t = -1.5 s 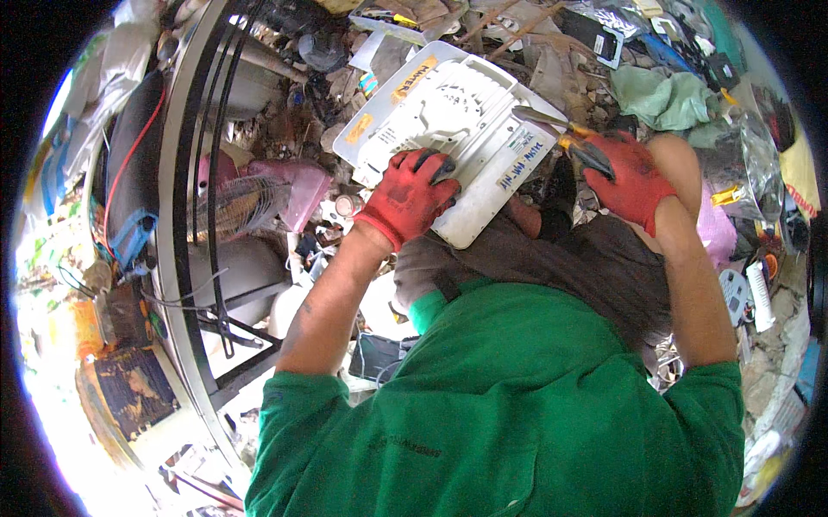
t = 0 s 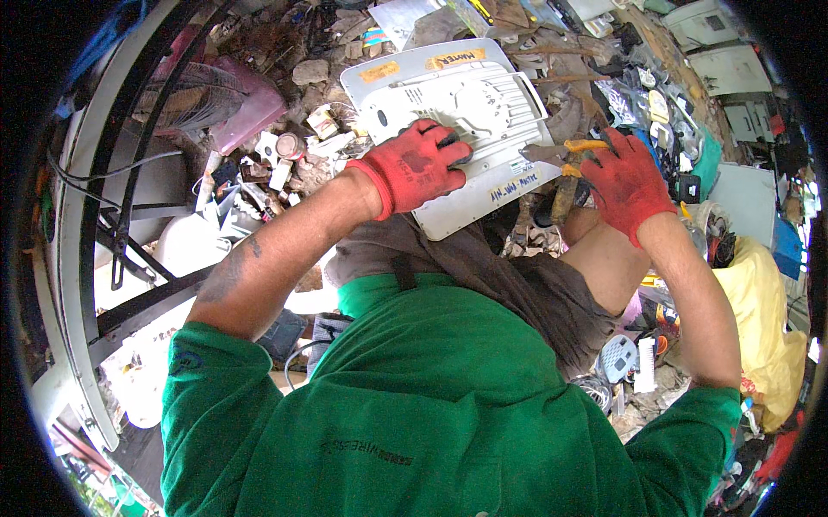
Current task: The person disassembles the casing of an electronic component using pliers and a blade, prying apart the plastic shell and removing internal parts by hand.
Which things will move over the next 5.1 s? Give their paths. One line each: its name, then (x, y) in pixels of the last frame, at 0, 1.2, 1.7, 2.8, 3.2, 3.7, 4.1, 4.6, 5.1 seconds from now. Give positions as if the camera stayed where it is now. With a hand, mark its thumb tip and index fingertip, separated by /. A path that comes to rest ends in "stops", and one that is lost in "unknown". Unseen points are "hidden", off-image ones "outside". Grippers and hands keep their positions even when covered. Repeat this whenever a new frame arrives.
yellow-handled pliers: (559, 155) (548, 151) (557, 149) (537, 146) (533, 143) (544, 145) (494, 221) (488, 213) (482, 213)
left hand: (440, 187)/(447, 178) (435, 191)/(452, 178) (437, 191)/(452, 177) (491, 124)/(482, 110) (477, 112)/(482, 106) (479, 106)/(471, 92) (433, 183)/(455, 144) (441, 209)/(444, 135) (435, 206)/(441, 133)
right hand: (599, 186)/(591, 166) (578, 168)/(561, 147) (594, 154)/(582, 128) (558, 176)/(567, 133) (556, 180)/(565, 138) (560, 182)/(573, 147) (513, 260)/(517, 224) (506, 261)/(511, 227) (489, 269)/(494, 231)

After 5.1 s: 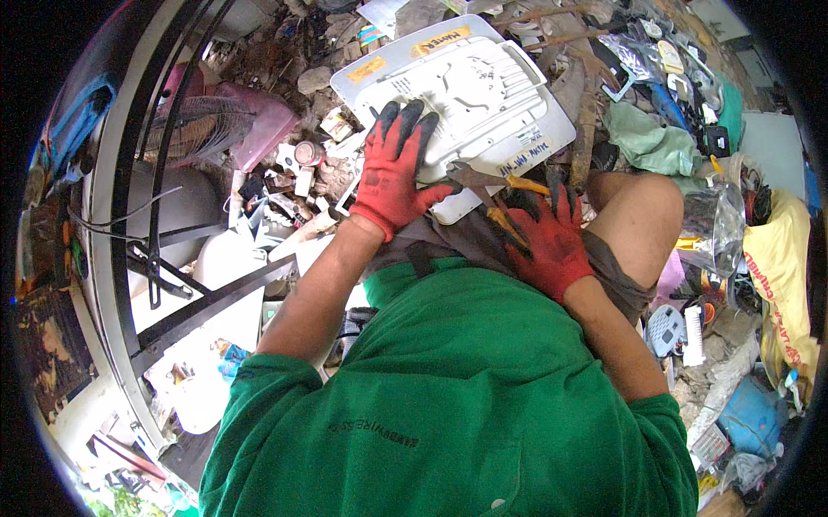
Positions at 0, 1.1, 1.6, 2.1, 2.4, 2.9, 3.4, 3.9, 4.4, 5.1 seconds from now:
white finned electronic casing: (453, 111) (454, 110) (454, 108) (453, 109) (457, 109) (458, 108) (460, 107) (458, 110) (453, 108) (469, 101)
yellow-handled pliers: (495, 190) (496, 185) (495, 149) (489, 196) (489, 197) (497, 167) (484, 202) (490, 194) (490, 148) (505, 225)
left hand: (445, 190)/(433, 117) (446, 187)/(435, 118) (445, 181)/(432, 117) (437, 185)/(432, 121) (435, 182)/(433, 119) (437, 180)/(431, 119) (433, 178)/(431, 119) (436, 180)/(431, 119) (434, 177)/(438, 135) (424, 172)/(451, 161)
right hand: (511, 246)/(511, 207) (532, 244)/(519, 201) (558, 183)/(524, 149) (505, 265)/(507, 218) (500, 268)/(501, 220) (545, 225)/(523, 180) (500, 279)/(500, 224) (518, 268)/(508, 215) (554, 180)/(522, 147) (550, 264)/(532, 217)

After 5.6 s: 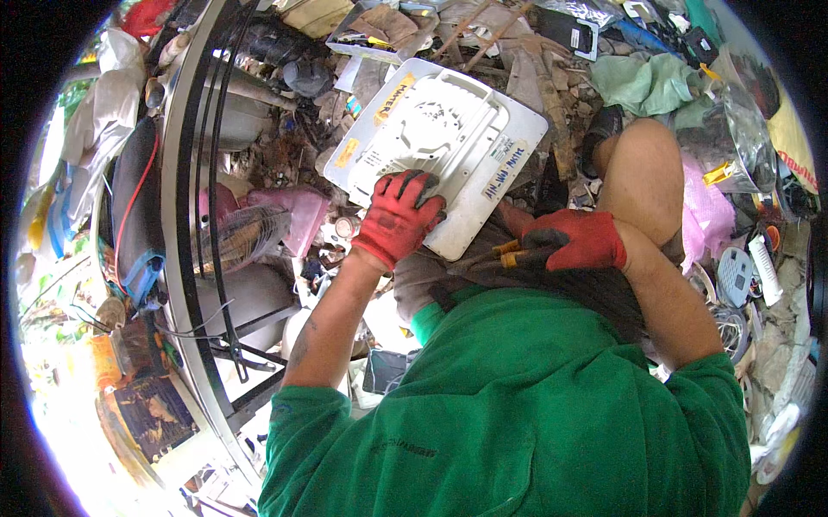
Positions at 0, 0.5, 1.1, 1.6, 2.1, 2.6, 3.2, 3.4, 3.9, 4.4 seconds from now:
white finned electronic casing: (432, 147) (437, 145) (433, 148) (426, 154) (420, 157) stops
yellow-handled pliers: (499, 256) (501, 251) (513, 174) (519, 102) (505, 109) (506, 92) (491, 72) (511, 110) (505, 119) (484, 118)
left hand: (433, 219)/(442, 200) (429, 221)/(441, 201) (439, 215)/(445, 199) (437, 222)/(447, 200) (444, 219)/(447, 199) (447, 217)/(446, 197) (446, 220)/(450, 199) (446, 217)/(452, 195) (452, 214)/(450, 193) (454, 215)/(447, 195)
right hand: (552, 274)/(522, 241) (553, 269)/(524, 234) (575, 219)/(536, 188) (553, 124)/(535, 121) (594, 122)/(548, 113) (611, 197)/(547, 121) (588, 103)/(530, 80) (560, 121)/(539, 92) (552, 137)/(531, 106) (518, 122)/(505, 94)

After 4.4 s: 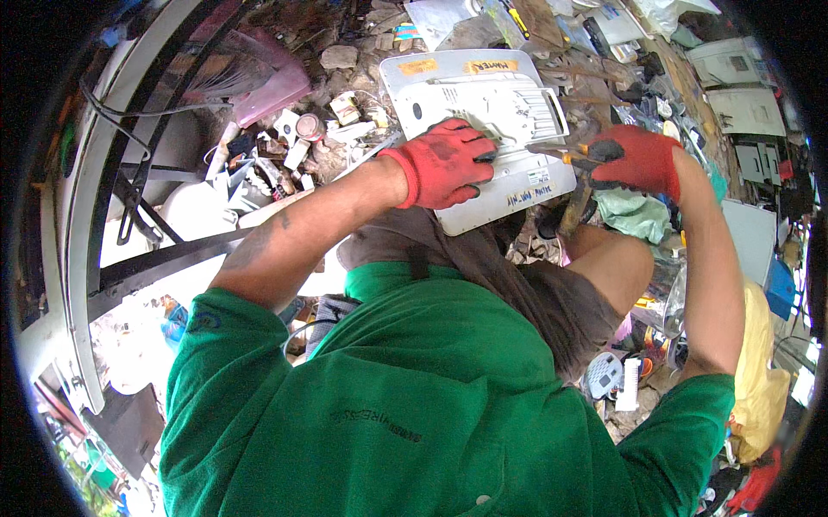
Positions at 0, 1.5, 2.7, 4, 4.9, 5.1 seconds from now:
white finned electronic casing: (479, 131) (479, 131) (478, 131) (479, 131) (493, 117) (491, 139)
yellow-handled pliers: (568, 154) (574, 143) (565, 139) (550, 107) (530, 111) (530, 111)
right hand: (597, 183)/(592, 153) (614, 171)/(607, 146) (596, 134)/(600, 119) (589, 138)/(583, 121) (555, 210)/(552, 163) (543, 354)/(551, 289)

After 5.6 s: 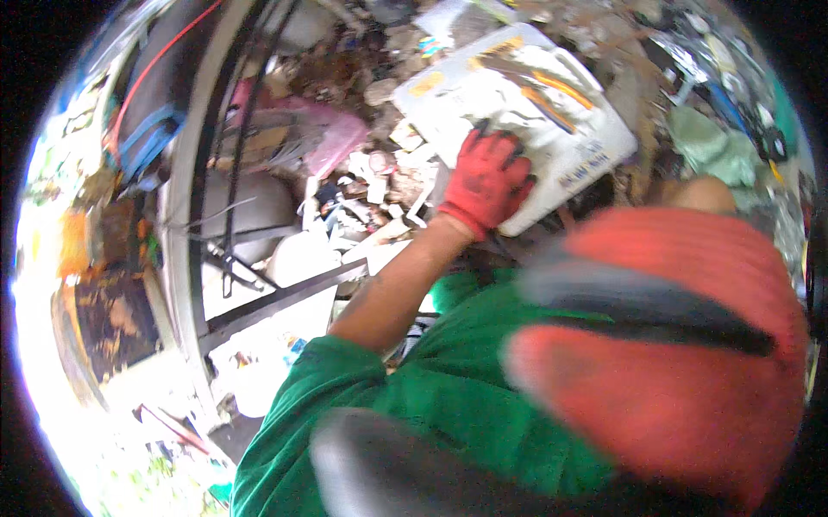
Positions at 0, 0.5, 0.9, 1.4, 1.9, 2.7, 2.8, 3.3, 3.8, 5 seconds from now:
white finned electronic casing: (515, 124) (526, 115) (524, 118) (521, 119) (544, 117) (517, 119) (526, 120) (526, 120) (526, 120) (515, 129)
yellow-handled pliers: (532, 85) (532, 85) (532, 85) (532, 85) (532, 85) (532, 85) (532, 85) (541, 83) (547, 81) (649, 82)
left hand: (528, 182)/(524, 166) (530, 182)/(528, 165) (533, 180)/(531, 163) (536, 183)/(533, 165) (547, 184)/(546, 166) (526, 181)/(526, 159) (521, 162)/(517, 138) (511, 109)/(504, 81) (433, 161)/(436, 146) (439, 74)/(434, 76)
right hand: (498, 396)/(490, 310) (494, 452)/(536, 332) (492, 511)/(527, 331) outside/(650, 390) outside/(625, 358) (713, 176)/(714, 125) (687, 154)/(691, 118) (564, 133)/(574, 80) (580, 121)/(578, 79) (644, 101)/(638, 109)

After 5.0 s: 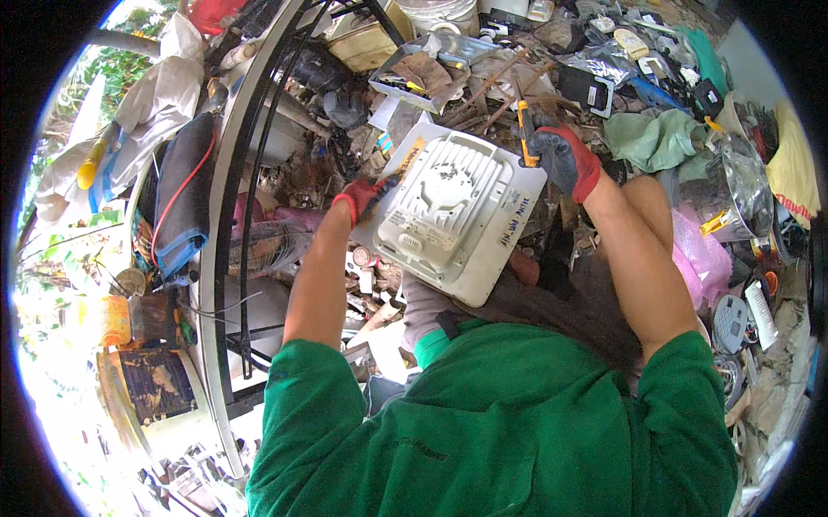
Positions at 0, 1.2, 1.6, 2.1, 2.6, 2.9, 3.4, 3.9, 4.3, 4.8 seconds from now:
white finned electronic casing: (448, 207) (398, 235) (424, 222) (435, 221) (431, 222) (435, 218) (437, 216) (430, 221) (427, 212) (357, 218)
yellow-handled pliers: (525, 123) (459, 200) (474, 156) (475, 150) (498, 156) (501, 159) (495, 141) (479, 151) (479, 151) hidden
left hand: (383, 176)/(381, 178) (303, 238)/(310, 231) (351, 272)/(358, 263) (361, 282)/(337, 265) (430, 189)/(412, 170) (426, 189)/(415, 172) (421, 193)/(409, 176) (406, 190)/(404, 180) (391, 182)/(400, 175) (371, 176)/(376, 150)
right hand: (532, 139)/(530, 149) (489, 226)/(487, 226) (496, 174)/(487, 177) (505, 160)/(495, 159) (507, 178)/(522, 159) (518, 192)/(529, 168) (514, 172)/(523, 154) (508, 225)/(493, 231) (486, 216)/(474, 196) (265, 222)/(296, 214)

